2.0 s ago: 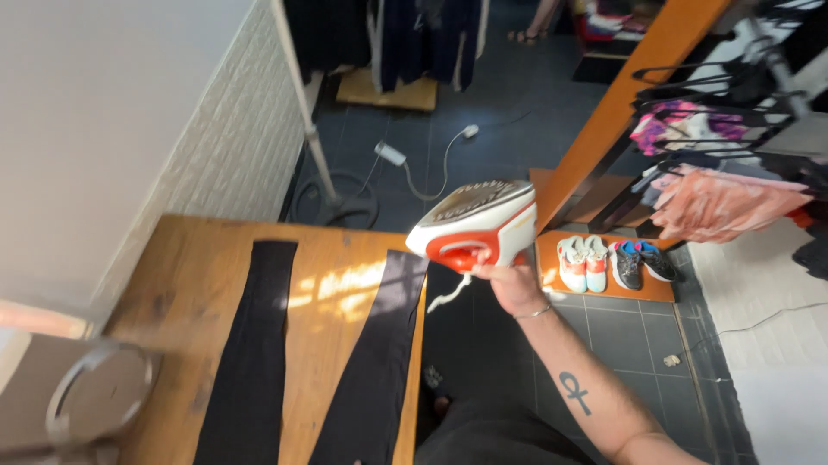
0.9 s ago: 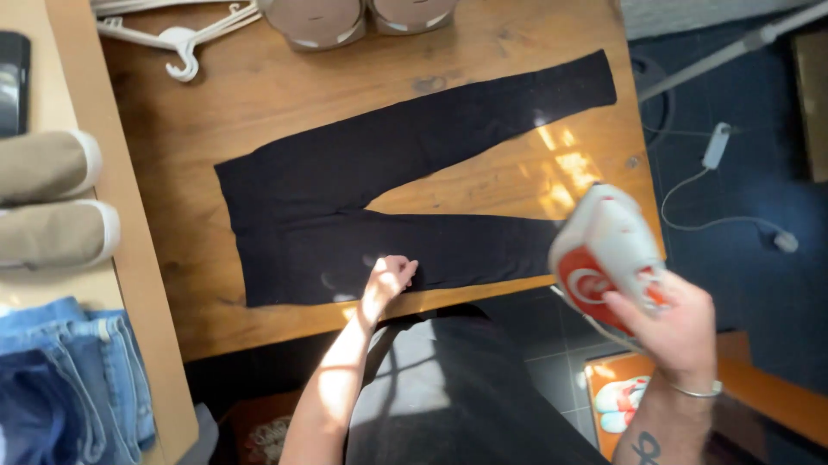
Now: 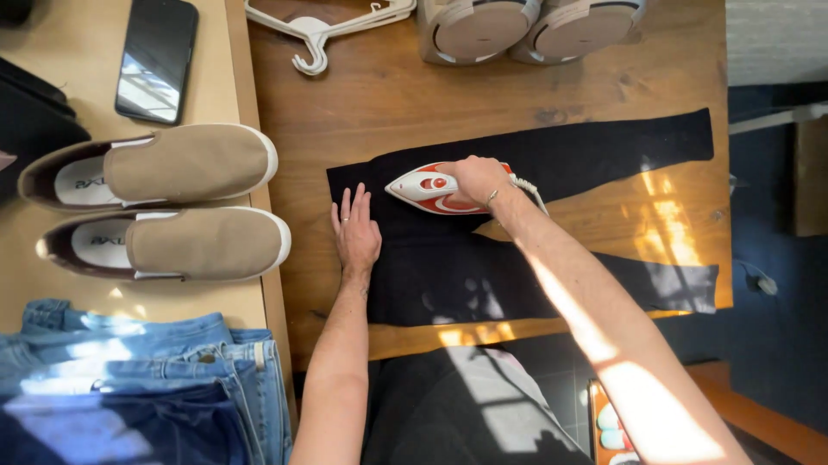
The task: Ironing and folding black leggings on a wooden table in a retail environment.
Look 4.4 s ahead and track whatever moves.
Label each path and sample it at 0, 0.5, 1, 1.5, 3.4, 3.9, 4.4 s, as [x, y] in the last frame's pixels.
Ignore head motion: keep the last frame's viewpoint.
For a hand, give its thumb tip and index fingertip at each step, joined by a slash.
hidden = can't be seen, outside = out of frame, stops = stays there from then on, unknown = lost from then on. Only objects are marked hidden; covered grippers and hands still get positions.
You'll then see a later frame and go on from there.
white and orange steam iron: [446, 189] [435, 182] [445, 175] [486, 192] outside outside outside
right hand: [445, 203]/[438, 179] [426, 191]/[430, 166] [437, 189]/[440, 165] [490, 214]/[472, 194] outside outside outside

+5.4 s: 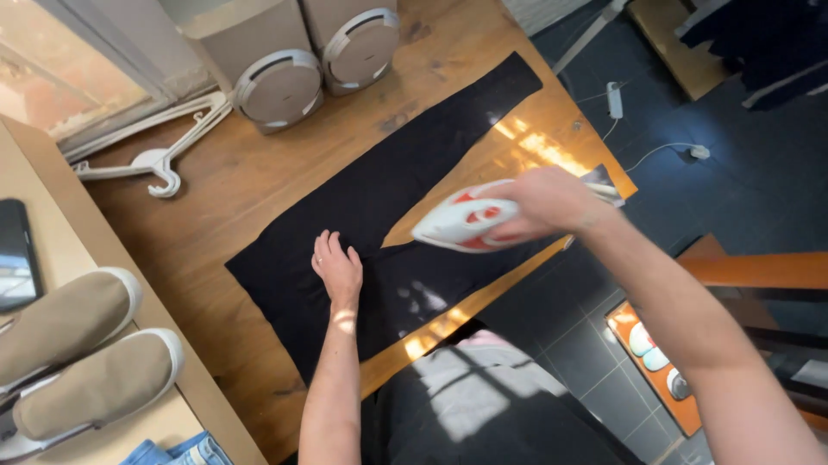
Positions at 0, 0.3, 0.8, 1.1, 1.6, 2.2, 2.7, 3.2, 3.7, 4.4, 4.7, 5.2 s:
white and orange steam iron: [485, 217] [392, 177] [373, 167] [388, 146] [416, 136] [448, 116] [620, 218] [730, 114] [527, 55] [482, 81] [504, 67] [533, 52]
left hand: [348, 251]/[338, 235] [356, 252]/[328, 239] [356, 251]/[326, 242] [356, 250]/[327, 242] [348, 257]/[328, 242] [341, 269]/[329, 247] [347, 258]/[331, 240] [374, 217]/[364, 203] [410, 200]/[391, 197] [417, 195]/[396, 188] stops
right hand: [488, 236]/[473, 195] [387, 189]/[389, 163] [371, 196]/[362, 177] [383, 174]/[377, 154] [419, 165]/[404, 150] [438, 134]/[440, 111] [613, 230]/[630, 215] [721, 139]/[734, 116] [525, 91]/[510, 67] [479, 112]/[469, 100] [499, 99]/[495, 88] [528, 81]/[518, 70]

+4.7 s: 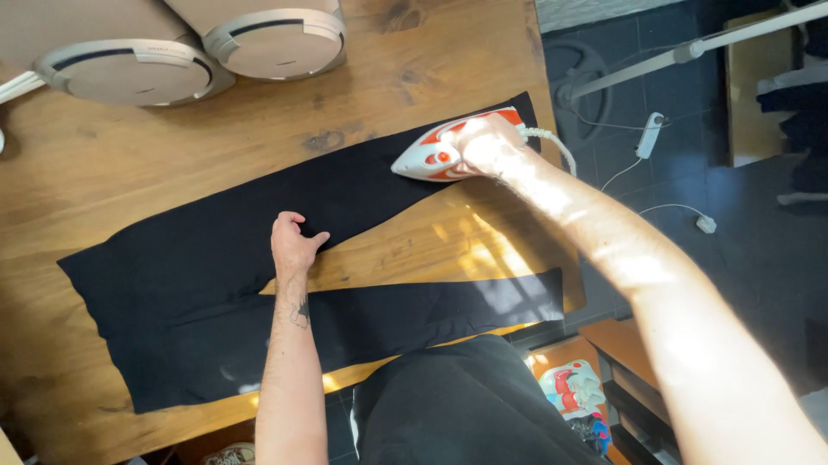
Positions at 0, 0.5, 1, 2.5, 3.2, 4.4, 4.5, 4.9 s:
white and orange steam iron: [458, 147] [503, 141] [583, 144] [530, 224] [540, 229] stops
black leggings: [252, 261] [252, 261] [252, 261] [252, 261] [252, 261] [262, 264] [258, 266] [237, 297]
left hand: [325, 238]/[301, 221] [324, 238]/[300, 222] [326, 240]/[302, 224] [290, 326]/[294, 327] [242, 393]/[250, 391] [186, 361]/[191, 369] [180, 366]/[185, 374] [141, 417]/[79, 425]
right hand: [453, 168]/[456, 149] [498, 159]/[495, 134] [596, 164]/[600, 135] [540, 237]/[546, 207] [568, 243]/[576, 234] [461, 318]/[461, 329] [460, 318]/[460, 332] [471, 315]/[482, 313]

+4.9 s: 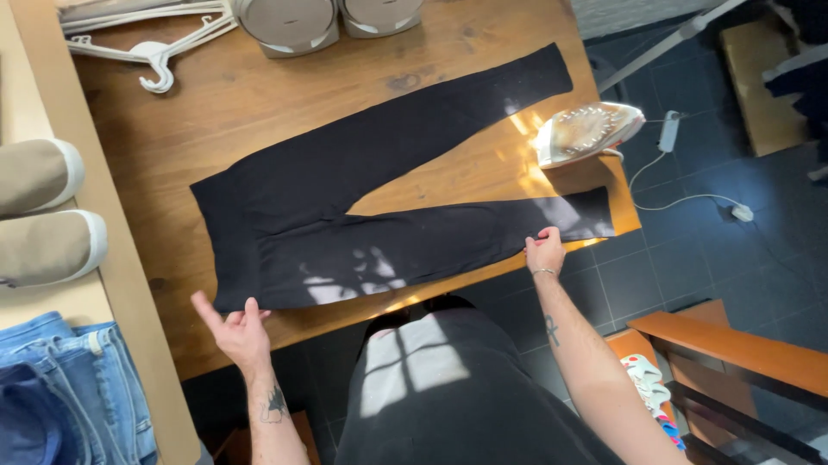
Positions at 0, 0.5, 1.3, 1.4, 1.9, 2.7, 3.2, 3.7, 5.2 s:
black leggings: [336, 196] [332, 202] [368, 290] [377, 288] [448, 388] [355, 260] [322, 181] [309, 154] [305, 157]
left hand: [251, 302]/[206, 298] [234, 295]/[232, 290] [154, 334]/[146, 329] [150, 337]/[141, 333] outside [138, 230]/[128, 231] [170, 152]/[163, 156] [254, 146]/[231, 127] [325, 240]/[325, 237]
right hand: [530, 239]/[541, 236] [560, 238]/[560, 238] [693, 253]/[706, 256] [694, 255]/[708, 263] [727, 299]/[739, 307] [679, 167]/[703, 172] [549, 38]/[573, 38] [485, 88]/[492, 58] [471, 224]/[470, 219]

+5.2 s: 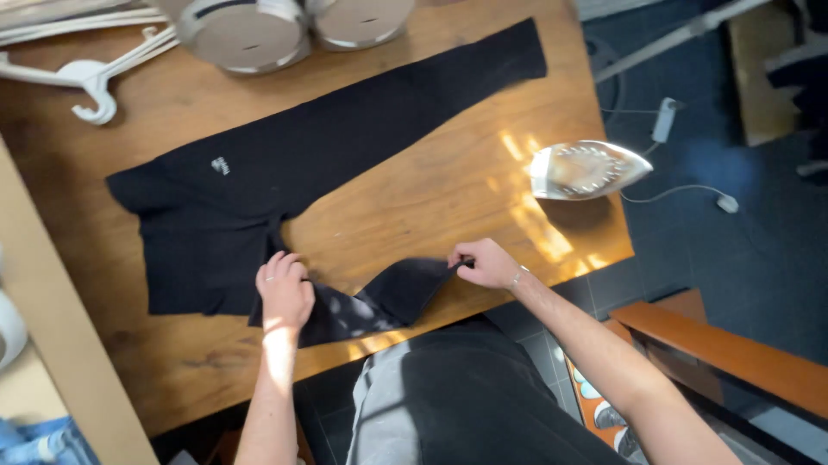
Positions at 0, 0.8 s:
left hand: [305, 284]/[305, 280] [273, 290]/[250, 273]
right hand: [459, 271]/[458, 266] [576, 247]/[593, 242]

